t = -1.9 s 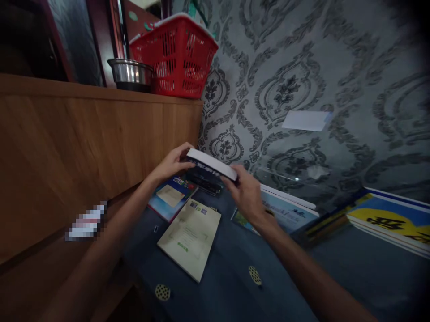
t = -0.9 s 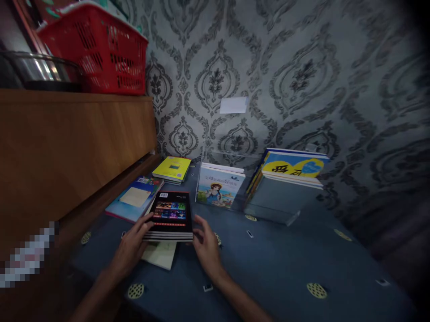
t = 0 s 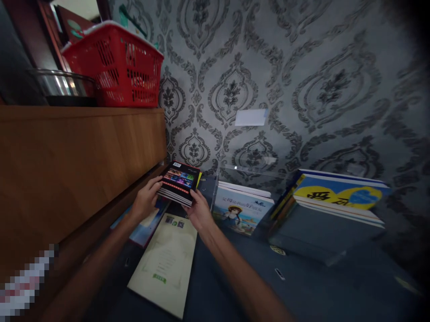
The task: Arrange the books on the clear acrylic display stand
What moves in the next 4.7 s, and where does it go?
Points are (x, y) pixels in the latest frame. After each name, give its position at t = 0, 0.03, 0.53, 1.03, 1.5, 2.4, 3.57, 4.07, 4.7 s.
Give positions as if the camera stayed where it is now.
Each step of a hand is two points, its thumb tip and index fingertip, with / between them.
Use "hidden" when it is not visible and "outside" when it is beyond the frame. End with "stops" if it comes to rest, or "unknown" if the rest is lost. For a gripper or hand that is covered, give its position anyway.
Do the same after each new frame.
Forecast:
stack of dark-covered books: (180, 182) (180, 183) (147, 216) (140, 211) (117, 236) stops
light blue and green picture books: (241, 208) (241, 208) (241, 208) (241, 208) (245, 214) (169, 166) (143, 235) (150, 232) (144, 238)
blue books with yellow heart cover: (339, 192) (339, 192) (339, 192) (339, 192) (328, 190) (261, 105) (150, 214) stops
stack of orange and gray books: (325, 230) (325, 230) (325, 230) (325, 230) (325, 230) (325, 230) (325, 230) (257, 201) (168, 164)
left hand: (154, 193)/(165, 185) (156, 191)/(167, 184) (121, 227)/(132, 216) (173, 222)/(180, 208) (263, 210)/(259, 198) (157, 173)/(157, 163) (150, 248)/(154, 232) (150, 246)/(155, 230) (141, 248)/(144, 242)
right hand: (189, 189)/(191, 188) (189, 188)/(192, 188) (154, 217)/(158, 214) (232, 227)/(225, 222) (340, 194)/(331, 185) (285, 101)/(286, 99) (205, 218)/(192, 209) unknown

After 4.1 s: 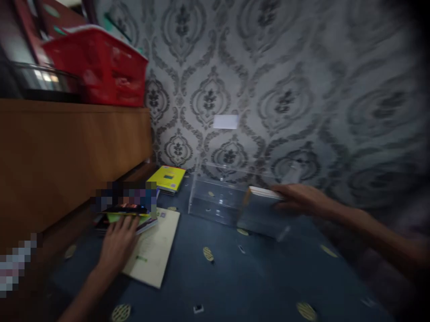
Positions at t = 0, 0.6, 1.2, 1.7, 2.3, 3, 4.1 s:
light blue and green picture books: (131, 221) (119, 225) (98, 229) (140, 213) stops
stack of orange and gray books: (219, 189) (149, 158) (119, 193) (123, 193) stops
left hand: (131, 232)/(136, 219) (122, 233)/(125, 228) (99, 233)/(103, 225) (149, 256)/(153, 247) (173, 194)/(174, 190) (176, 184)/(174, 180) (177, 183)/(174, 183)

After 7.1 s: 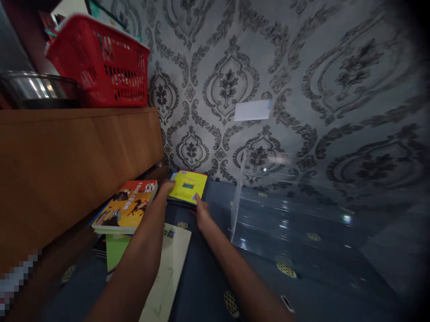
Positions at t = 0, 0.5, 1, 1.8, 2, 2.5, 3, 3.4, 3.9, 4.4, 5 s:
yellow workbook: (188, 186) (195, 185) (197, 192) (194, 196) (193, 197) (190, 236) outside outside outside outside outside
stack of light blue notebooks: (185, 199) (189, 197) (192, 207) (189, 196) stops

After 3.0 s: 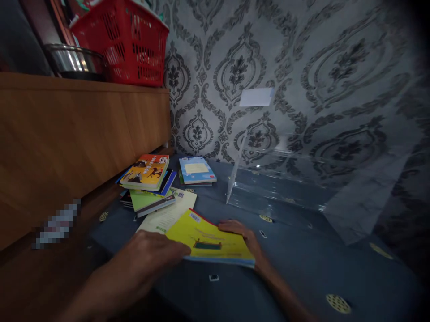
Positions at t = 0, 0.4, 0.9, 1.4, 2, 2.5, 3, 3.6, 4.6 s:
yellow workbook: (208, 240) (230, 232) (228, 266) (228, 264) (230, 267) (229, 269) (225, 267) (225, 259) (225, 259)
left hand: (174, 253)/(190, 258) (209, 178)/(208, 180) (239, 262)/(243, 243) (235, 258)/(239, 243) (231, 255)/(236, 245) (234, 254)/(233, 232) (238, 241)/(232, 223) (248, 314)/outside outside
right hand: (221, 236)/(218, 231) (257, 275)/(254, 304) (253, 317)/outside outside (217, 222)/(212, 215) (238, 230)/(239, 218) (259, 226)/(250, 214) (256, 228)/(245, 217) outside/(307, 297)

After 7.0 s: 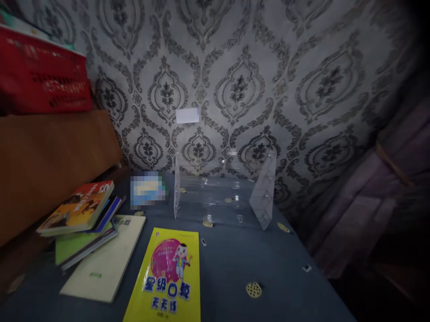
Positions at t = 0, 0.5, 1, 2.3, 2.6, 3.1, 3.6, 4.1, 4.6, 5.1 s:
yellow workbook: (168, 273) (168, 273) (168, 273) (168, 273) (168, 273) (168, 273) (168, 273) (158, 308) (160, 271) (183, 279)
clear acrylic display stand: (222, 189) (222, 189) (220, 194) (220, 198) (220, 189) stops

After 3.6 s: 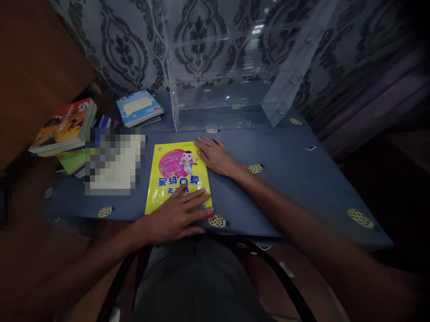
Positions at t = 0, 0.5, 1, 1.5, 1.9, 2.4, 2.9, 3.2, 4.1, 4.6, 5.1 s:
yellow workbook: (178, 179) (175, 188) (172, 165) (194, 169) (199, 185) (199, 187) (202, 185) (197, 188) (195, 186) (200, 183) (196, 183)
left hand: (201, 227)/(213, 209) (194, 231)/(208, 224) (136, 176)/(149, 169) (153, 110)/(155, 123) (181, 156)/(184, 150) (208, 183)/(208, 163) (192, 154)/(184, 146) (190, 154)/(184, 145) (187, 154)/(184, 146) (171, 162)/(172, 157) (152, 188)/(157, 184)
right hand: (198, 151)/(192, 143) (199, 154)/(193, 150) (209, 150)/(200, 153) (227, 146)/(230, 159) (225, 163)/(231, 174) (223, 166)/(229, 174) (223, 167)/(225, 175) (220, 168)/(219, 162) (235, 193)/(231, 175) stops

